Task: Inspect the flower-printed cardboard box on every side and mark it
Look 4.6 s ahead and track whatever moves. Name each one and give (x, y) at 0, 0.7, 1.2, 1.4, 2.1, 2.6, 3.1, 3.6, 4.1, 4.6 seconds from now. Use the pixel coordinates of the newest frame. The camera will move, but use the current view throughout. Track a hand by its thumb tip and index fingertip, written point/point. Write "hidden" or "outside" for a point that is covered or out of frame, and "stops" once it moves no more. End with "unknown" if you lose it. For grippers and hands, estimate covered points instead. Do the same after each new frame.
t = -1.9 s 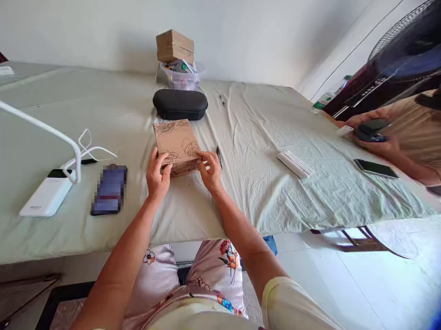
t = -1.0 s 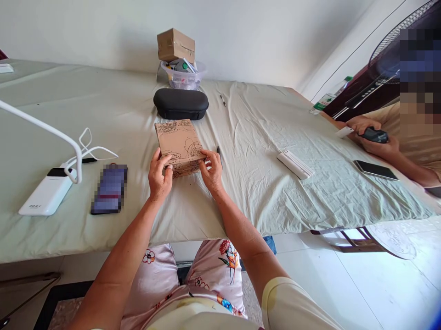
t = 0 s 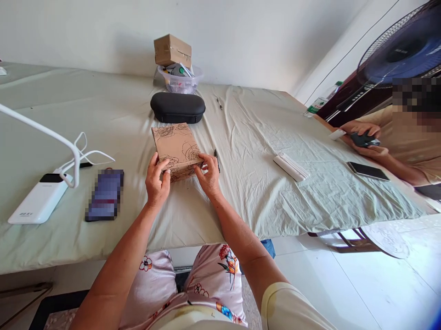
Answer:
left hand: (168, 169)/(167, 161) (168, 170)/(167, 161) (166, 169)/(167, 161) (165, 170)/(166, 161) (160, 173)/(166, 160) (163, 172)/(166, 160) (167, 170)/(166, 160) (157, 168)/(159, 157) (180, 173)/(175, 164) (178, 174)/(174, 169)
right hand: (195, 166)/(197, 155) (195, 166)/(197, 155) (194, 167)/(197, 157) (195, 166)/(196, 157) (197, 166)/(197, 157) (196, 166)/(197, 157) (197, 166)/(196, 157) (188, 171)/(186, 162) (180, 175)/(177, 167) (187, 169)/(185, 161)

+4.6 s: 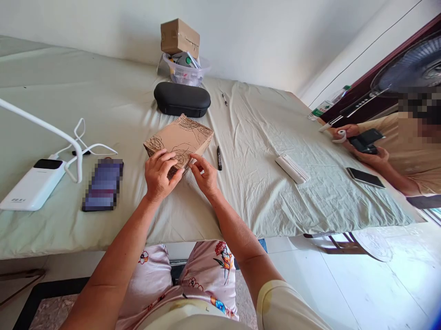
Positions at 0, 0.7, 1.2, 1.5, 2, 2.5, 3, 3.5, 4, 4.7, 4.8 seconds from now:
black marker pen: (219, 158) (219, 158) (219, 158) (219, 158) (219, 158) (219, 158) (219, 158) (219, 157) (219, 157) (180, 169) (180, 172)
left hand: (180, 168)/(176, 163) (175, 164)/(171, 164) (169, 162)/(166, 162) (164, 160)/(161, 158) (158, 159)/(151, 145) (158, 158)/(154, 146) (158, 159)/(156, 147) (159, 161)/(159, 147) (159, 163)/(159, 145) (168, 161)/(159, 144) (168, 161)/(159, 143)
right hand: (190, 163)/(188, 155) (187, 165)/(186, 154) (213, 151)/(215, 147) (215, 150)/(212, 151) (201, 156)/(201, 149) (203, 156)/(204, 149) (205, 157)/(206, 148) (216, 153)/(213, 146) (216, 164)/(214, 159) (177, 181)/(176, 170) (179, 179)/(176, 174)

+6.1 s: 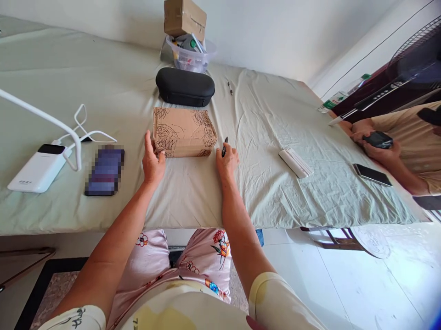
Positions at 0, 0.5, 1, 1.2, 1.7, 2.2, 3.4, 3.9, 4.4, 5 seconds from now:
flower-printed cardboard box: (184, 132) (184, 132) (184, 132) (184, 132) (184, 132) (184, 132) (184, 132) (177, 131) (166, 121) (183, 118)
smartphone with lit screen: (105, 171) (105, 171) (106, 171) (109, 172) (146, 168) (170, 158) (107, 173) stops
left hand: (162, 155)/(145, 131) (134, 164)/(123, 148) (123, 173)/(104, 171) (125, 176)/(104, 170) (162, 180)/(135, 175) (184, 170)/(155, 160) (146, 163)/(137, 154) (156, 137)/(152, 136) (150, 139)/(143, 125) (182, 151)/(156, 132)
right hand: (220, 149)/(223, 144) (214, 152)/(219, 145) (223, 149)/(227, 139) (226, 146)/(230, 134) (182, 169)/(178, 157) unknown

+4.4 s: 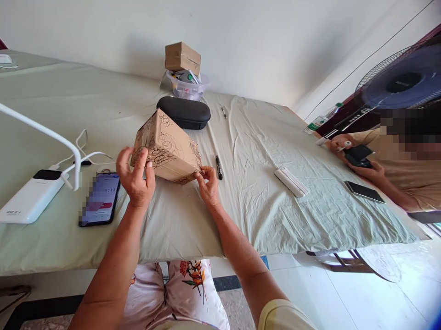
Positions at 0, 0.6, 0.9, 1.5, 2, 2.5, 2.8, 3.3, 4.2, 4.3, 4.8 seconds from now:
flower-printed cardboard box: (165, 148) (181, 143) (179, 148) (183, 148) (189, 153) (180, 141) (183, 156) (183, 153) (180, 154) (181, 154) (186, 160)
left hand: (150, 165)/(143, 152) (180, 174)/(155, 155) (183, 178)/(150, 154) (183, 179)/(156, 153) (182, 179)/(162, 151) (159, 165)/(149, 157) (164, 166)/(145, 150) (180, 176)/(180, 167) (165, 170)/(153, 160) (164, 167)/(150, 157) (163, 167)/(149, 153)
right hand: (196, 172)/(199, 169) (186, 183)/(183, 181) (176, 189)/(175, 187) (170, 170)/(184, 143) (211, 161)/(203, 160) (201, 176)/(196, 163) (186, 185)/(181, 188) (178, 189)/(176, 170) (199, 175)/(199, 169) (201, 171)/(203, 164) (216, 167)/(216, 162)

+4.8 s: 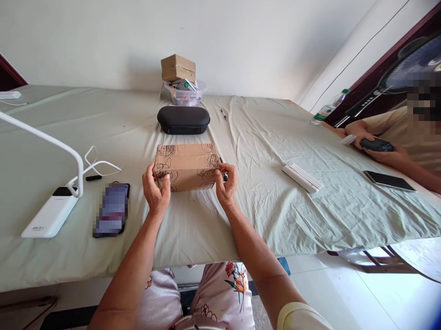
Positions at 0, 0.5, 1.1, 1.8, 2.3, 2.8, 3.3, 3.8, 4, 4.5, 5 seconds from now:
flower-printed cardboard box: (187, 167) (184, 165) (176, 159) (172, 163) (180, 160) (186, 162) (191, 165) (189, 166) (189, 165) (189, 162) (184, 164)
left hand: (166, 175)/(152, 163) (176, 177)/(169, 165) (182, 181)/(175, 168) (147, 175)/(146, 159) (176, 186)/(154, 158) (178, 183)/(159, 159) (179, 187)/(164, 160) (176, 184)/(160, 157) (180, 184)/(157, 157) (176, 185)/(160, 160) (161, 173)/(155, 164)
right hand: (218, 170)/(218, 166) (213, 173)/(213, 169) (201, 181)/(196, 170) (184, 198)/(181, 196) (177, 206)/(170, 193) (195, 186)/(192, 173) (216, 169)/(216, 157) (214, 170)/(219, 157) (211, 171)/(214, 159) (207, 177)/(215, 159) (210, 169)/(211, 162)

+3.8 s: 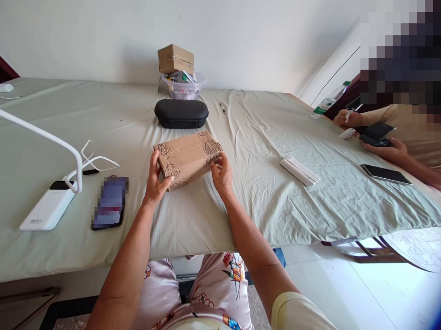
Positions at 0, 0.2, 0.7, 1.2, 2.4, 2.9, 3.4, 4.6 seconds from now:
flower-printed cardboard box: (187, 159) (186, 158) (186, 155) (181, 157) (184, 154) (184, 153) (183, 154) (178, 150)
left hand: (173, 177)/(157, 150) (177, 176)/(154, 150) (173, 179)/(157, 154) (158, 165)/(152, 157) (180, 176)/(175, 160) (178, 175)/(170, 157) (176, 173)/(167, 156) (172, 171)/(162, 157)
right hand: (211, 163)/(217, 150) (208, 165)/(212, 153) (205, 170)/(213, 152) (208, 162)/(208, 155) (213, 160)/(214, 155) (206, 165)/(208, 162) (198, 172)/(206, 170) (200, 170)/(204, 160)

